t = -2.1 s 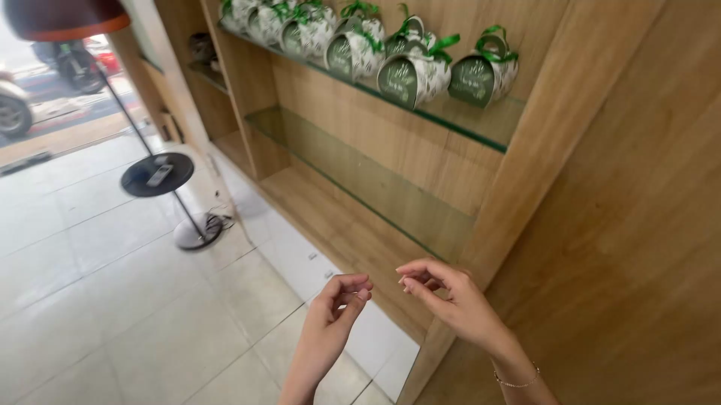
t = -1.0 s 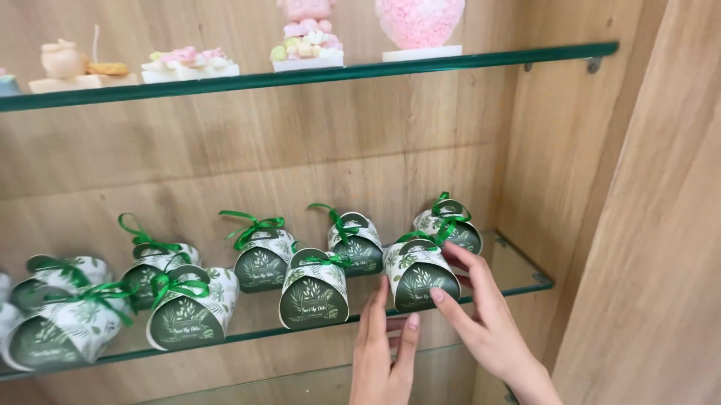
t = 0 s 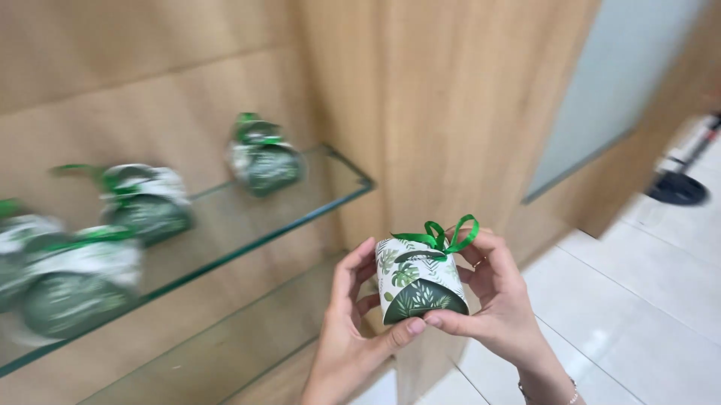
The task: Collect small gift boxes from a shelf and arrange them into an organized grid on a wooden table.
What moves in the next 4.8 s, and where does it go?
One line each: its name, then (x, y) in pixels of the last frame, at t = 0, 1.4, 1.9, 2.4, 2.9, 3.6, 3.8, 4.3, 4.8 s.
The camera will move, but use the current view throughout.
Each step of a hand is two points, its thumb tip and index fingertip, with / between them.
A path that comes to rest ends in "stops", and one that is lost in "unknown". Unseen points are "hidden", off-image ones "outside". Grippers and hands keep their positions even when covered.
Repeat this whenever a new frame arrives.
green and white leaf-print gift box with ribbon: (420, 281) outside outside outside outside outside outside outside outside
left hand: (423, 327)/(373, 239) outside outside outside outside outside outside outside outside
right hand: (429, 319)/(455, 235) outside outside outside outside outside outside outside outside

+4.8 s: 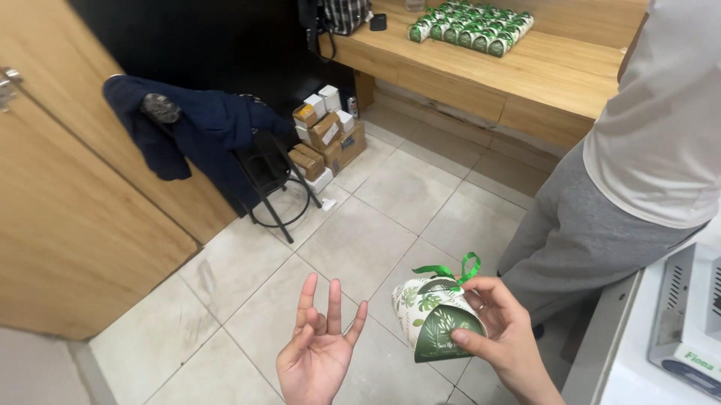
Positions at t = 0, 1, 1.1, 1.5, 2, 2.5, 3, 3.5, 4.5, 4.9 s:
green and white leaf-print gift box with ribbon: (438, 318) (431, 148) (430, 136) (430, 80) (438, 34) (458, 24) (457, 39) (456, 44) (449, 39) (449, 39)
left hand: (307, 321)/(314, 276) (330, 150)/(342, 141) (333, 136)/(346, 128) (348, 76)/(358, 71) (382, 45)/(390, 43) (406, 26)/(411, 25) (448, 58)/(449, 63) (446, 58)/(446, 64) (414, 33)/(416, 35) (386, 6)/(387, 6)
right hand: (453, 334)/(460, 289) (436, 157)/(452, 134) (434, 143)/(449, 122) (436, 85)/(448, 69) (439, 31)/(449, 26) (456, 23)/(467, 19) (453, 43)/(466, 35) (454, 49)/(463, 41) (452, 9)/outside (400, 3)/outside

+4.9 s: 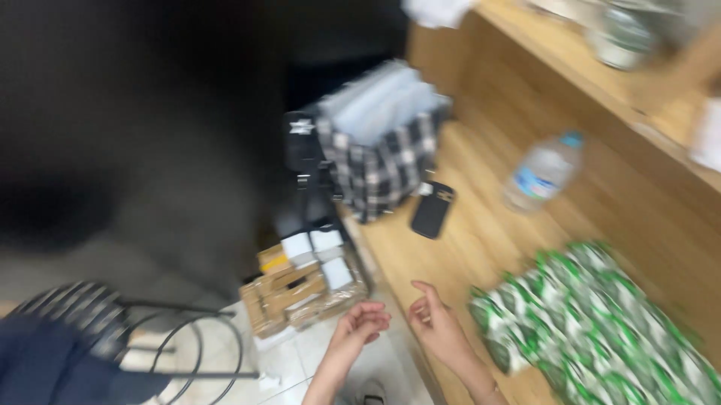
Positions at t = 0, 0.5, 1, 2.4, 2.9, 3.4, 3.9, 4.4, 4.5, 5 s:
left hand: (374, 322)/(382, 308) outside outside unknown
right hand: (410, 314)/(414, 284) outside/(171, 380) outside unknown

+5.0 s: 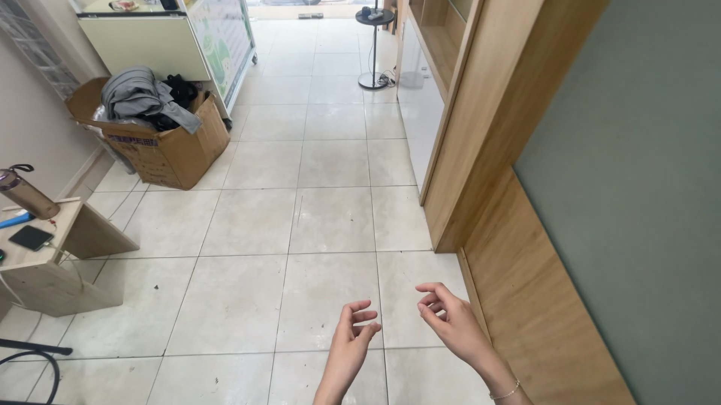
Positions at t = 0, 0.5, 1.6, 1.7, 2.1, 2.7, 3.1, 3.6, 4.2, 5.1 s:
green and white leaf-print gift box with ribbon: hidden hidden hidden hidden outside outside outside outside outside (361, 35)
left hand: (374, 325)/(368, 307) (354, 221)/(354, 212) (364, 91)/(366, 88) (367, 91)/(370, 88) (373, 57)/(378, 55) outside outside outside outside (361, 32)/(374, 56)
right hand: (420, 307)/(417, 293) (395, 202)/(394, 194) (388, 71)/(388, 71) (390, 66)/(389, 65) (394, 39)/(394, 40) outside outside outside outside (359, 24)/(362, 30)

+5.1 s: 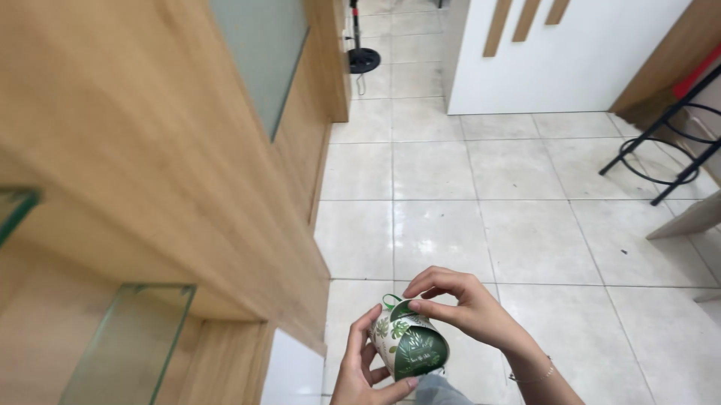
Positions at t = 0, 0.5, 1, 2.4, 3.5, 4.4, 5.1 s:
green and white leaf-print gift box with ribbon: (409, 343) (501, 272) (493, 194) (423, 7) outside outside outside
left hand: (413, 380)/(379, 305) (510, 293)/(463, 248) (500, 212)/(470, 182) (422, 5)/(411, 17) outside outside outside
right hand: (413, 303)/(406, 299) (500, 249)/(503, 247) (487, 179)/(492, 184) (429, 5)/(428, 3) outside outside outside

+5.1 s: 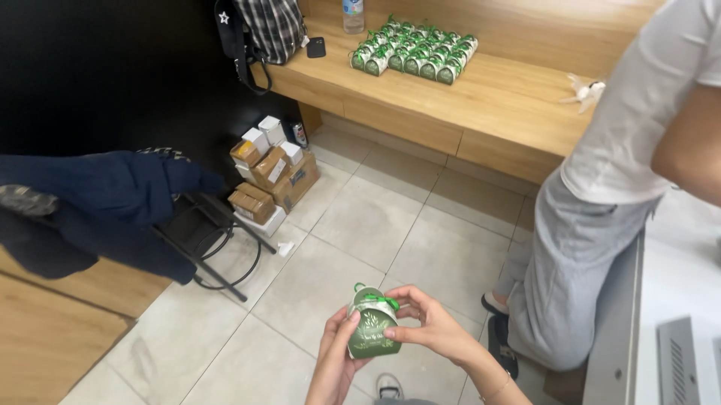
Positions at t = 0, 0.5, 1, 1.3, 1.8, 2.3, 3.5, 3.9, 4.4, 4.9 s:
green and white leaf-print gift box with ribbon: (372, 325) (359, 183) (366, 91) (378, 57) (402, 52) (394, 56) (388, 34) hidden hidden hidden
left hand: (350, 315)/(352, 309) (353, 190)/(347, 191) (362, 100)/(355, 102) (376, 71)/(363, 74) (395, 66)/(386, 77) (394, 65)/(378, 77) (353, 81)/(349, 87) (312, 120)/(304, 123) (252, 253)/(239, 266) outside
right hand: (386, 335)/(383, 300) (370, 190)/(370, 170) (376, 99)/(375, 89) (388, 65)/(386, 55) (405, 66)/(410, 51) (396, 71)/(405, 53) (373, 56)/(368, 47) (326, 104)/(315, 104) (228, 215)/(219, 225) outside

